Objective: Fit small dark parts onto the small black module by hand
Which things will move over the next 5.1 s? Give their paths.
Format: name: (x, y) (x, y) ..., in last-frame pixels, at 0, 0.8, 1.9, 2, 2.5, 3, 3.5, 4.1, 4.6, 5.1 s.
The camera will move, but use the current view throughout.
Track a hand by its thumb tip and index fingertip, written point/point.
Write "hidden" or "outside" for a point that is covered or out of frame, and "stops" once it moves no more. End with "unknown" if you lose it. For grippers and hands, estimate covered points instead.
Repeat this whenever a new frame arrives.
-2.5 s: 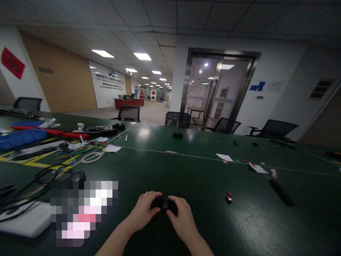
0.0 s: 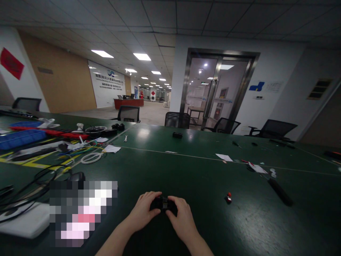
small dark gray part: (165, 203) (165, 203) (165, 203) (166, 202) (172, 198) (177, 197) (182, 194) (185, 193) (185, 194) (173, 198)
right hand: (170, 213)/(168, 198) (170, 212)/(168, 198) (169, 210)/(165, 202) (169, 209)/(165, 201) (173, 204)/(172, 196) (177, 201)/(177, 194) (182, 198)/(182, 192) (185, 196)/(185, 192) (185, 197)/(184, 191) (175, 201)/(174, 196)

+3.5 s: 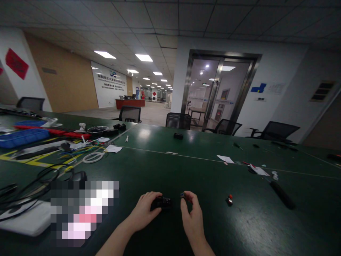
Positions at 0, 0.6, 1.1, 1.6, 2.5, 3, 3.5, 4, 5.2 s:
small dark gray part: (183, 196) (186, 194) (186, 195) (174, 199) (166, 206) stops
right hand: (183, 199)/(183, 193) (186, 198)/(185, 193) (186, 198)/(185, 193) (176, 202)/(175, 197) (169, 212)/(164, 206) (171, 213)/(172, 194) (171, 212)/(171, 196) stops

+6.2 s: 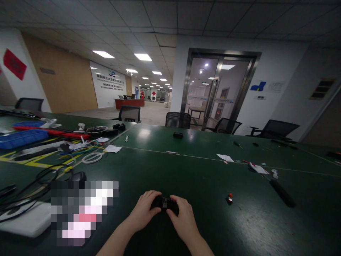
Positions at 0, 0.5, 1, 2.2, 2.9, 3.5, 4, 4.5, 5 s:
small dark gray part: (165, 203) (166, 204) (166, 207) (180, 196) (193, 191) (193, 191) (193, 192) (191, 192) (185, 192)
right hand: (171, 211)/(170, 197) (169, 212)/(167, 200) (169, 213)/(165, 205) (181, 200)/(181, 194) (194, 195)/(194, 187) (195, 195)/(195, 187) (194, 195)/(194, 188) (192, 195)/(193, 188) (185, 197)/(186, 190)

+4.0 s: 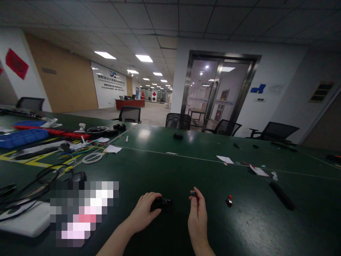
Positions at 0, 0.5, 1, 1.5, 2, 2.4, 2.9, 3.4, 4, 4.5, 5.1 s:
small dark gray part: (192, 193) (191, 193) (184, 194) (174, 199) (166, 206) (165, 206) (166, 205) stops
right hand: (194, 197)/(193, 189) (192, 196)/(193, 189) (184, 198)/(186, 191) (176, 202)/(175, 196) (168, 209)/(165, 202) (168, 211)/(164, 203) (169, 214)/(169, 196) (171, 210)/(170, 197) stops

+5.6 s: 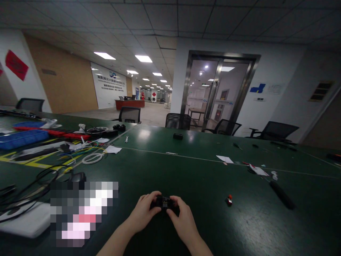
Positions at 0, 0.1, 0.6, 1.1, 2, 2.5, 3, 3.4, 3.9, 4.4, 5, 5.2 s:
small dark gray part: (165, 203) (165, 203) (165, 203) (165, 205) (172, 201) (182, 195) (187, 193) (188, 195) (189, 195) (190, 194) (189, 194) (185, 195)
right hand: (170, 211)/(170, 198) (170, 212)/(170, 199) (170, 211)/(170, 199) (169, 213)/(166, 202) (173, 206)/(172, 198) (183, 199)/(184, 190) (188, 197)/(187, 191) (190, 198)/(189, 191) (191, 197)/(189, 190) (191, 196)/(189, 191) (190, 197)/(189, 190) (186, 198)/(187, 191)

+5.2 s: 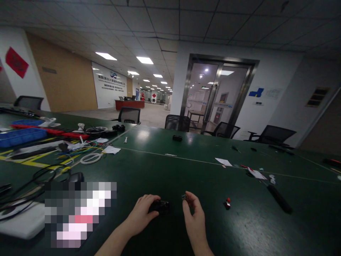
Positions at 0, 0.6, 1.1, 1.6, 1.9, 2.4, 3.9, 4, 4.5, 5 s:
small dark gray part: (184, 197) (164, 209) stops
right hand: (185, 200)/(185, 193) (166, 214)/(161, 207) (166, 214)/(161, 209) (170, 214)/(168, 199) (170, 216)/(169, 200) (170, 216)/(169, 202) stops

